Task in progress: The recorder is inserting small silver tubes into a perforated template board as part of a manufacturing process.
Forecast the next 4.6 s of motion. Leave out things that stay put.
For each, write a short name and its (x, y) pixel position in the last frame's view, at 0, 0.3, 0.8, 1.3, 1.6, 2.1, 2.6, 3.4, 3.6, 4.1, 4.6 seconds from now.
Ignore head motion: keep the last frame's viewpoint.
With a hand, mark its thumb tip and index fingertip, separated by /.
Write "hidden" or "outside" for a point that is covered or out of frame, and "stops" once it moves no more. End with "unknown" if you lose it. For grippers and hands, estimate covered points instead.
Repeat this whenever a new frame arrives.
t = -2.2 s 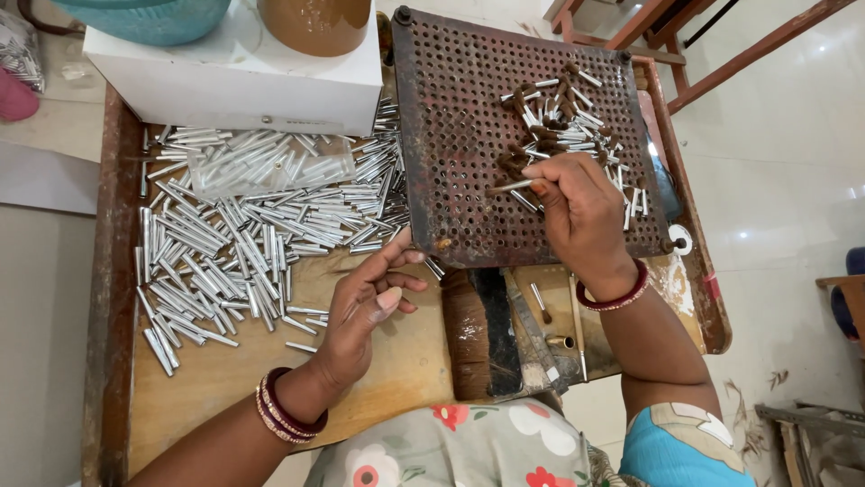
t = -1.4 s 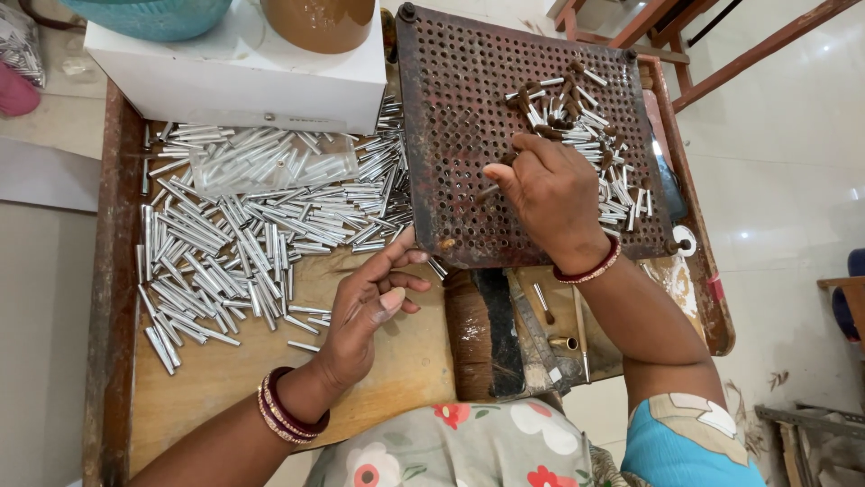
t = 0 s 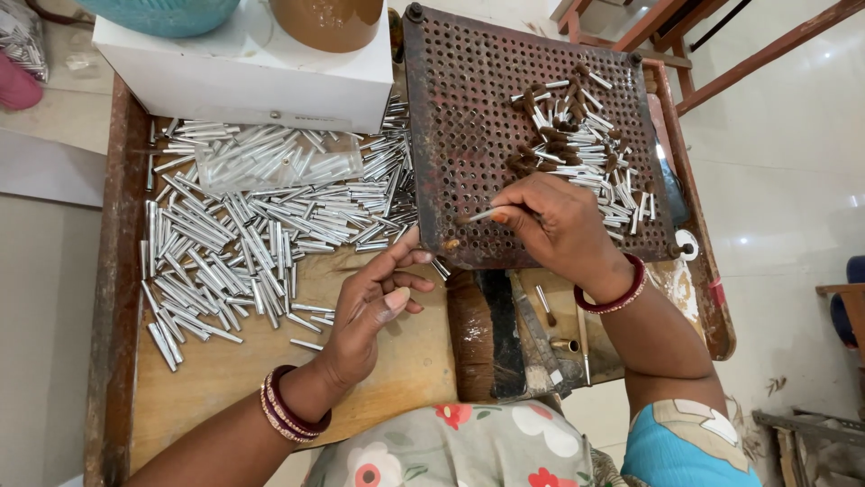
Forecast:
silver tube with brown bristles: hidden hidden (525, 198) (497, 195) (484, 201) hidden hidden hidden hidden hidden hidden
silver tube with brown bristles: hidden hidden hidden hidden hidden hidden (553, 223) (535, 191) (529, 180) (478, 195) hidden
right hand: (496, 211)/(500, 202) (455, 208)/(483, 202) (532, 202)/(537, 198) (505, 195)/(512, 186) (489, 201)/(497, 190) (438, 216)/(479, 194) (562, 243)/(572, 229) (541, 175)/(554, 179) (520, 181)/(528, 176) (489, 196)/(495, 189) (440, 203)/(490, 193)

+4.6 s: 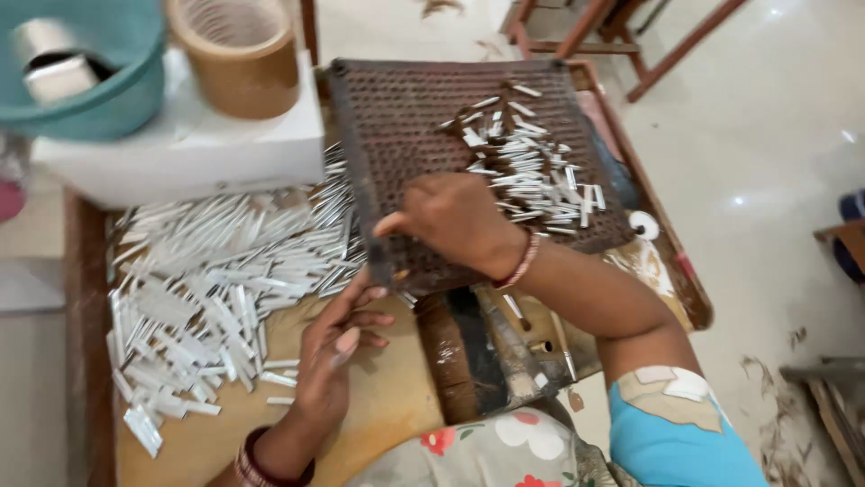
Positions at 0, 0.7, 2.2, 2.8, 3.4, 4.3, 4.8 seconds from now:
silver tube with brown bristles: hidden hidden hidden hidden (492, 203) (422, 196) hidden
left hand: (350, 336)/(362, 271) (328, 314)/(342, 271) (361, 318)/(370, 258) (368, 324)/(377, 261) stops
right hand: (380, 234)/(426, 215) (577, 245)/(582, 219) (435, 190)/(438, 177) (411, 174)/(429, 169) (504, 195)/(509, 188) (433, 192)/(438, 182) (394, 199)/(426, 182)

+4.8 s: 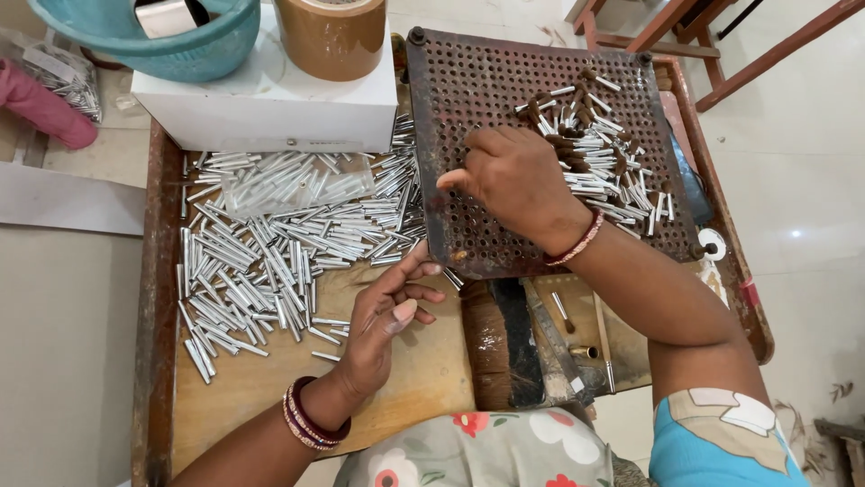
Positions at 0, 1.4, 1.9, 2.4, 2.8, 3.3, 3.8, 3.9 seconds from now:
silver tube with brown bristles: hidden hidden (559, 216) (541, 183) (485, 171) hidden hidden hidden
right hand: (445, 180)/(481, 166) (478, 183)/(494, 179) (567, 207)/(575, 201) (550, 186)/(556, 183) (497, 163)/(507, 157) (465, 157)/(498, 149) (546, 220)/(551, 208) (545, 222)/(551, 209)

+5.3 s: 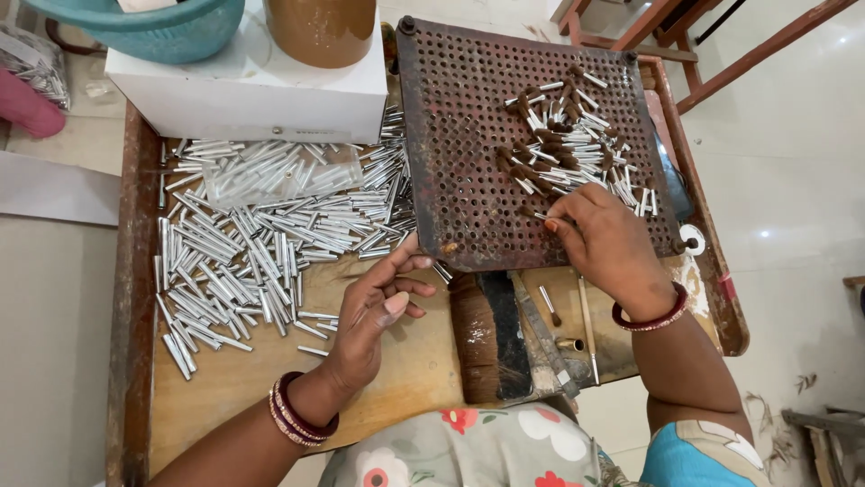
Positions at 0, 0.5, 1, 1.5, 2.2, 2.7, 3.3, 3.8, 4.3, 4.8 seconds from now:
silver tube with brown bristles: (537, 215) (487, 169) hidden hidden hidden hidden hidden hidden hidden hidden
silver tube with brown bristles: hidden hidden hidden (511, 179) (497, 162) hidden hidden hidden hidden hidden
silver tube with brown bristles: hidden hidden hidden hidden hidden hidden (518, 184) (476, 170) hidden hidden
right hand: (552, 224)/(557, 217) (498, 161)/(509, 155) (453, 168)/(486, 152) (522, 189)/(529, 184) (508, 154)/(516, 153) (466, 158)/(498, 146) (530, 192)/(537, 185) (489, 161)/(499, 152) (451, 160)/(496, 161) (436, 164)/(475, 163)

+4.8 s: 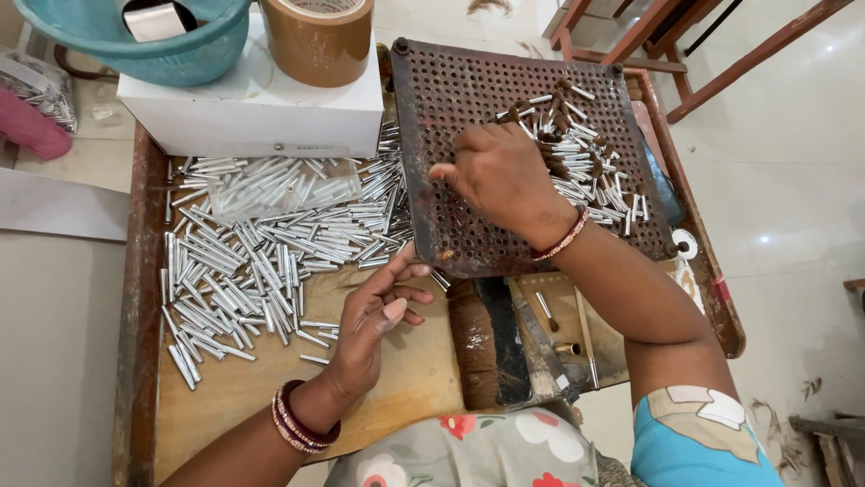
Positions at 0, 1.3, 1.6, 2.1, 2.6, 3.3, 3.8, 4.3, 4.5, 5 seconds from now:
silver tube with brown bristles: hidden hidden hidden hidden (525, 212) (507, 197) hidden hidden hidden hidden
silver tube with brown bristles: hidden hidden hidden hidden hidden hidden hidden (527, 212) (528, 188) (481, 197)
right hand: (434, 175)/(471, 174) (523, 185)/(524, 177) (509, 184)/(516, 177) (477, 175)/(513, 173) (533, 221)/(542, 213) (520, 188)/(524, 184) (488, 191)/(514, 187) (539, 219)/(546, 213) (536, 202)/(542, 196) (490, 187)/(504, 183)

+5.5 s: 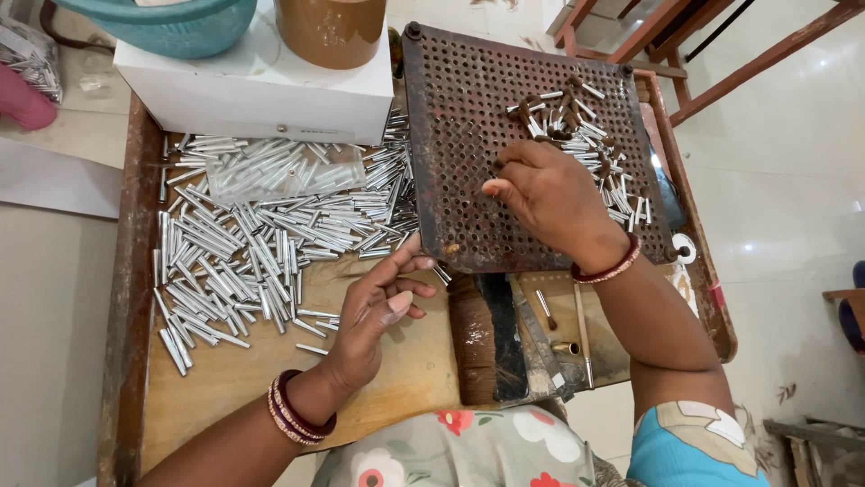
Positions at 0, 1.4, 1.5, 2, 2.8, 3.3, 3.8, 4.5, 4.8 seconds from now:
silver tube with brown bristles: hidden hidden hidden (519, 175) (493, 198) hidden hidden hidden hidden
silver tube with brown bristles: hidden hidden hidden hidden hidden hidden (522, 180) (501, 198) (489, 203)
right hand: (484, 187)/(505, 174) (486, 182)/(501, 175) (478, 181)/(503, 176) (525, 175)/(539, 172) (502, 193)/(507, 183) (457, 198)/(483, 183) (532, 193)/(539, 187) (513, 196)/(518, 187) (498, 196)/(511, 190)

